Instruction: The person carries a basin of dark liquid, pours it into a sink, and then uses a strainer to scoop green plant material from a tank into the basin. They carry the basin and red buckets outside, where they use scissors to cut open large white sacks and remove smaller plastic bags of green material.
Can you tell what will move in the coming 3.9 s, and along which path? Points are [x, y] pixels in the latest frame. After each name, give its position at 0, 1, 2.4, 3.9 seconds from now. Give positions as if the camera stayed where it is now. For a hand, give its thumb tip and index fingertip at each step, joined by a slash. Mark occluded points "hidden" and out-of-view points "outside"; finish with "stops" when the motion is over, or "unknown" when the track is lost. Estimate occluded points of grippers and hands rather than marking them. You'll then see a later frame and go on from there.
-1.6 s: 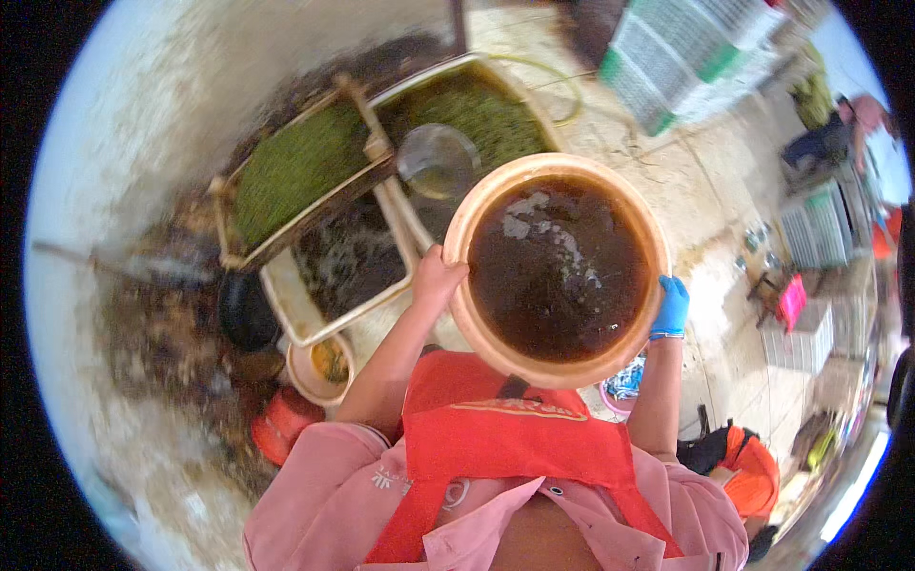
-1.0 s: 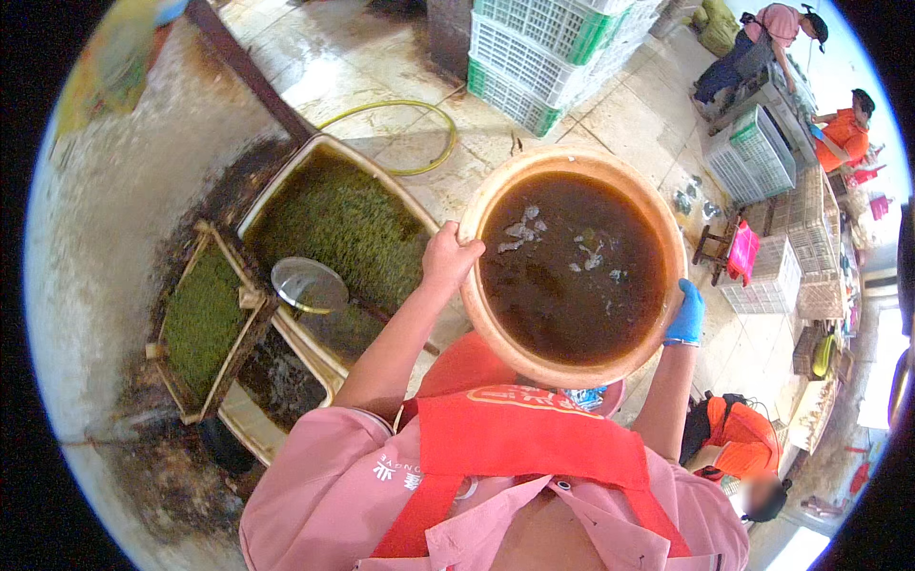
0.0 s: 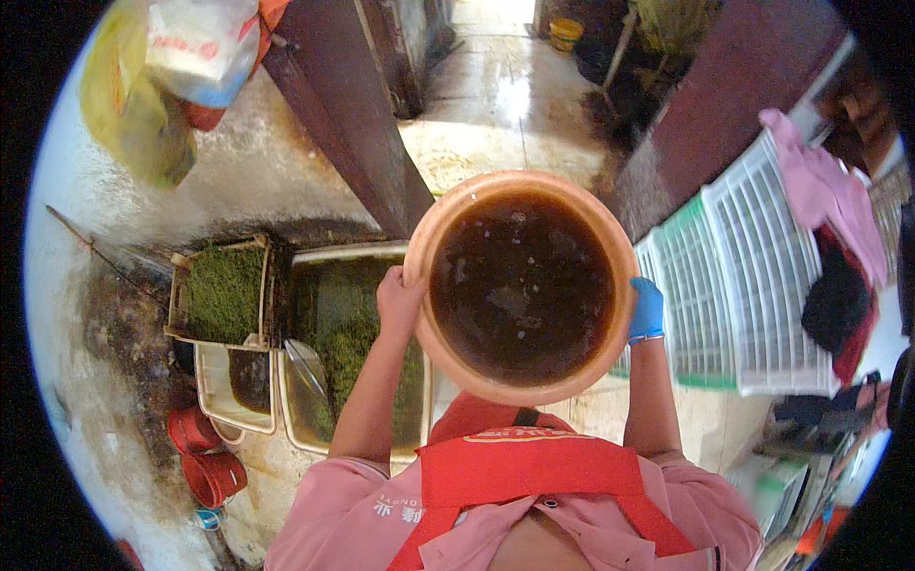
orange plastic basin: [520, 287] [457, 66] [264, 87] [244, 77]
left hand: [423, 279]/[412, 274] [400, 92]/[392, 98] [240, 113]/[238, 116] [219, 86]/[219, 90]
right hand: [630, 283]/[630, 287] [514, 42]/[512, 41] [283, 66]/[283, 68] [264, 63]/[267, 66]

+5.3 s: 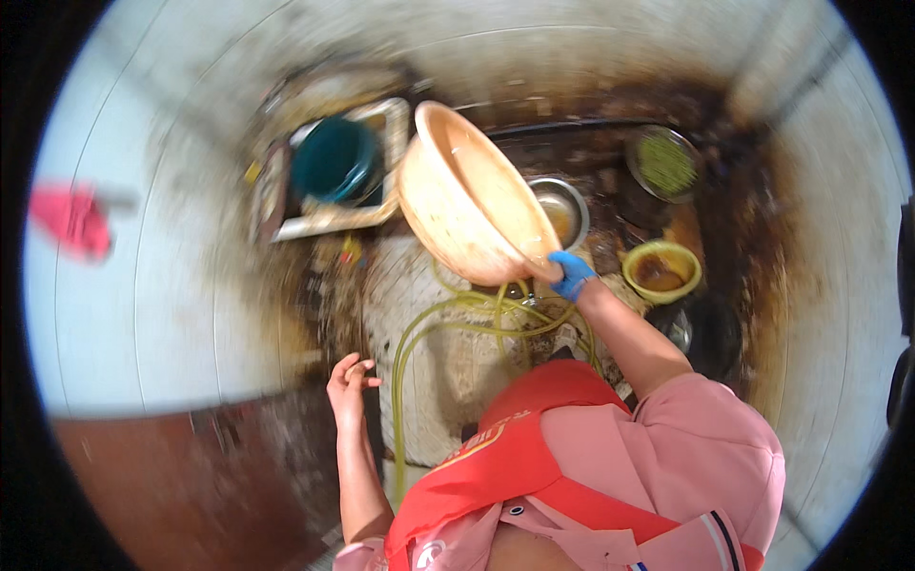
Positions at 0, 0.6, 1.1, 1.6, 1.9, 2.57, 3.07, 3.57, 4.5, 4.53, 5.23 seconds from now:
orange plastic basin: [478, 197] [331, 471] [335, 567] outside outside [234, 529] [197, 480] [181, 431] [193, 356] [195, 352] [235, 336]
left hand: [360, 366]/[358, 356] [320, 563]/[317, 561] outside outside outside outside [190, 518]/[191, 516] [167, 458]/[169, 456] [159, 350]/[163, 347] [161, 347]/[165, 344] [220, 315]/[224, 302]
right hand: [550, 252]/[538, 250] [347, 434]/[350, 434] [307, 530]/[310, 528] [309, 564]/[314, 562] [287, 559]/[289, 558] [235, 518]/[237, 516] [207, 482]/[210, 482] [191, 440]/[194, 440] [199, 388]/[200, 388] [201, 386]/[202, 386] [249, 368]/[249, 370]

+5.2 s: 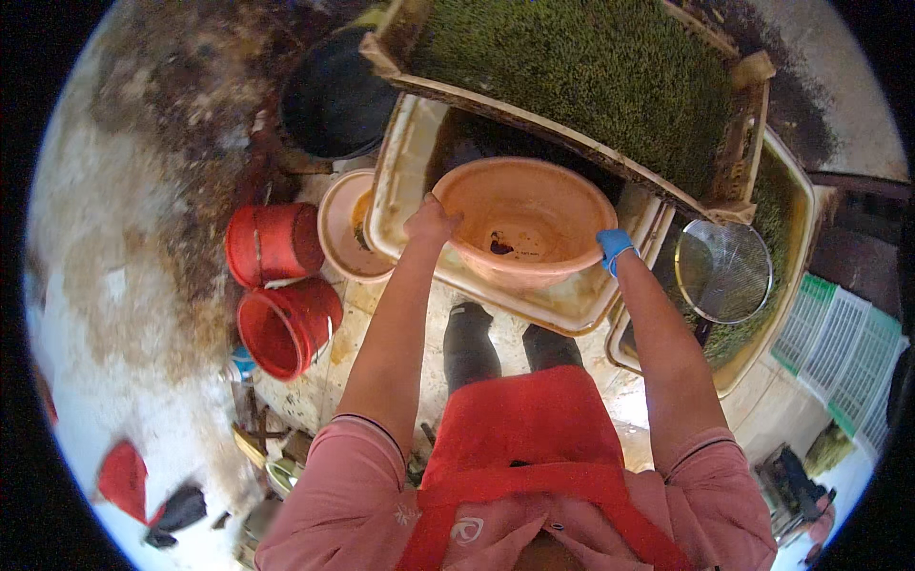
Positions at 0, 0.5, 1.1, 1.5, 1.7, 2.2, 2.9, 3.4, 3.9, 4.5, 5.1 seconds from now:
orange plastic basin: [523, 220] [515, 218] [517, 212] [515, 218] [519, 223] [518, 207] [513, 222] [502, 250] [541, 349] [653, 508] [727, 524]
left hand: [461, 219]/[428, 197] [448, 215]/[439, 201] [463, 210]/[442, 195] [458, 210]/[439, 197] [453, 206]/[441, 196] [448, 202]/[433, 192] [426, 216]/[406, 206] [400, 248]/[378, 233] [411, 329]/[395, 298] [636, 494]/[634, 473] [760, 496]/[766, 481]
right hand: [596, 235]/[597, 241] [584, 226]/[592, 225] [582, 220]/[601, 212] [580, 224]/[595, 221] [587, 227]/[596, 228] [597, 220]/[606, 212] [606, 233]/[612, 225] [606, 276]/[614, 268] [640, 393]/[645, 390] [681, 532]/[679, 526] [707, 558]/[708, 549]

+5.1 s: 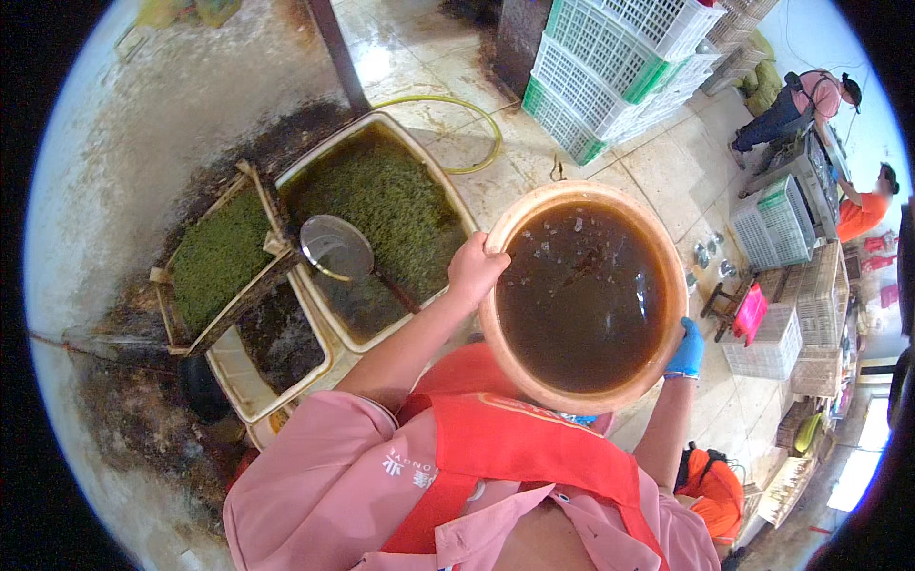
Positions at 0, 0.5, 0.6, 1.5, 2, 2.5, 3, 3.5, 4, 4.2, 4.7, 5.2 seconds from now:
orange plastic basin: [583, 297] [598, 158] [589, 127] [446, 6] outside outside [243, 33] [190, 75] [159, 100] [151, 106] [142, 116] [140, 123]
left hand: [503, 257]/[492, 246] [521, 135]/[510, 130] [510, 119]/[500, 115] [396, 22]/[385, 26] [344, 7]/[337, 12] [288, 17]/[282, 21] [224, 52]/[220, 58] [176, 99]/[174, 104] [145, 123]/[144, 127] [138, 128]/[136, 133] [131, 136]/[130, 139] [125, 142]/[126, 145]
right hand: [685, 320]/[674, 315] [685, 173]/[680, 173] [668, 130]/[663, 130] outside outside outside [253, 16]/[254, 17] [197, 58]/[196, 59] [168, 82]/[168, 83] [161, 85]/[160, 86] [149, 99]/[150, 101] [149, 107]/[151, 108]

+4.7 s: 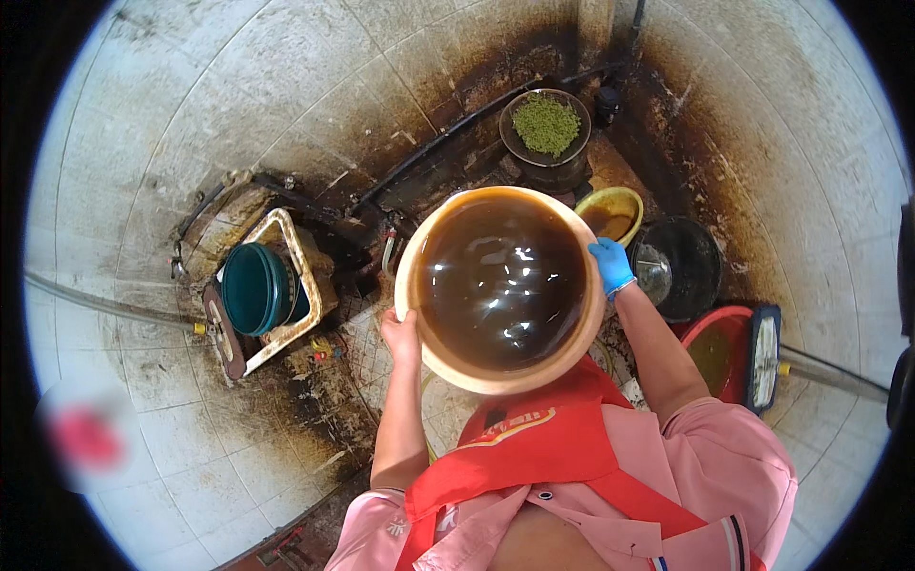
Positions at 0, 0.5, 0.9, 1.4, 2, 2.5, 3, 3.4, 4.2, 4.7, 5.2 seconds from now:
orange plastic basin: [500, 290] [532, 200] [532, 181] [519, 125] [474, 145] [426, 215] [429, 214] [448, 185] [446, 196] [421, 273] [417, 261]
round metal mesh strainer: [545, 127] [545, 127] [545, 127] [545, 127] [545, 127] [547, 134] [547, 120] [459, 127] [498, 97] [512, 71] [542, 74]
left hand: [412, 311]/[406, 305] [448, 199]/[444, 203] [448, 149]/[447, 159] [467, 35]/[467, 45] [404, 110]/[401, 112] [375, 236]/[370, 231] [385, 247]/[379, 242] [406, 228]/[398, 222] [403, 249]/[391, 248] [380, 326]/[372, 323] [378, 329]/[368, 321]
right hand: [589, 246]/[586, 244] [607, 171]/[605, 177] [608, 165]/[603, 175] [586, 163]/[577, 169] [555, 166]/[546, 173] [579, 149]/[586, 162] [573, 130]/[572, 136] [528, 113]/[511, 96] [551, 99]/[545, 95] [566, 77]/[542, 54] [582, 72]/[569, 55]

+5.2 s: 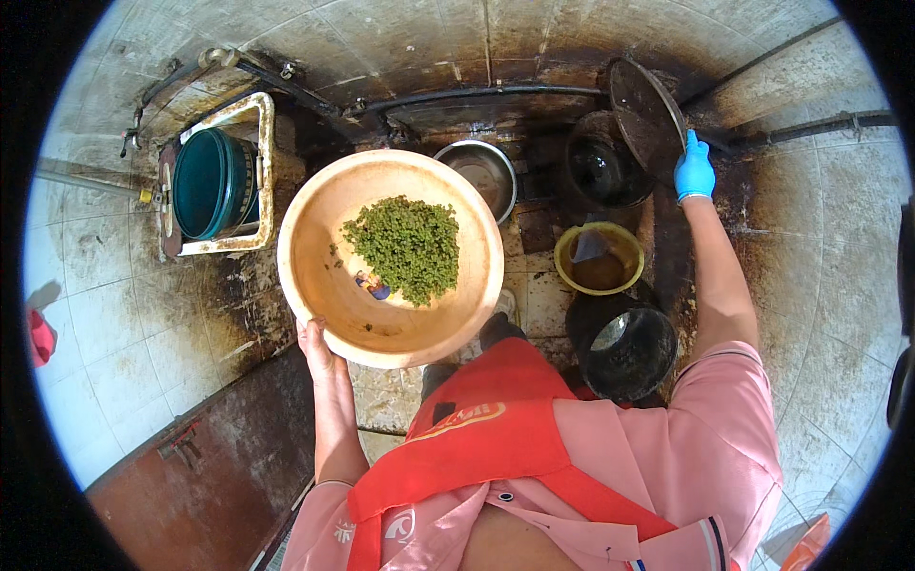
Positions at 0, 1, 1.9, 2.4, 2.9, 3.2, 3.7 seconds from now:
orange plastic basin: [390, 257] [400, 258] [297, 362] [250, 417] [243, 383] [241, 401] [245, 403]
round metal mesh strainer: [648, 120] [628, 149] [520, 281] hidden hidden hidden hidden
left hand: [321, 322]/[314, 303] [323, 317]/[317, 299] [292, 434]/[284, 421] [265, 488]/[257, 481] [281, 452]/[276, 456] [278, 467]/[269, 468] [282, 466]/[279, 471]
right hand: [688, 156]/[690, 129] [647, 190]/[648, 190] [387, 335]/[390, 319] [282, 322]/[282, 312] [247, 333]/[237, 339] [233, 332]/[230, 334] [265, 209]/[276, 213]

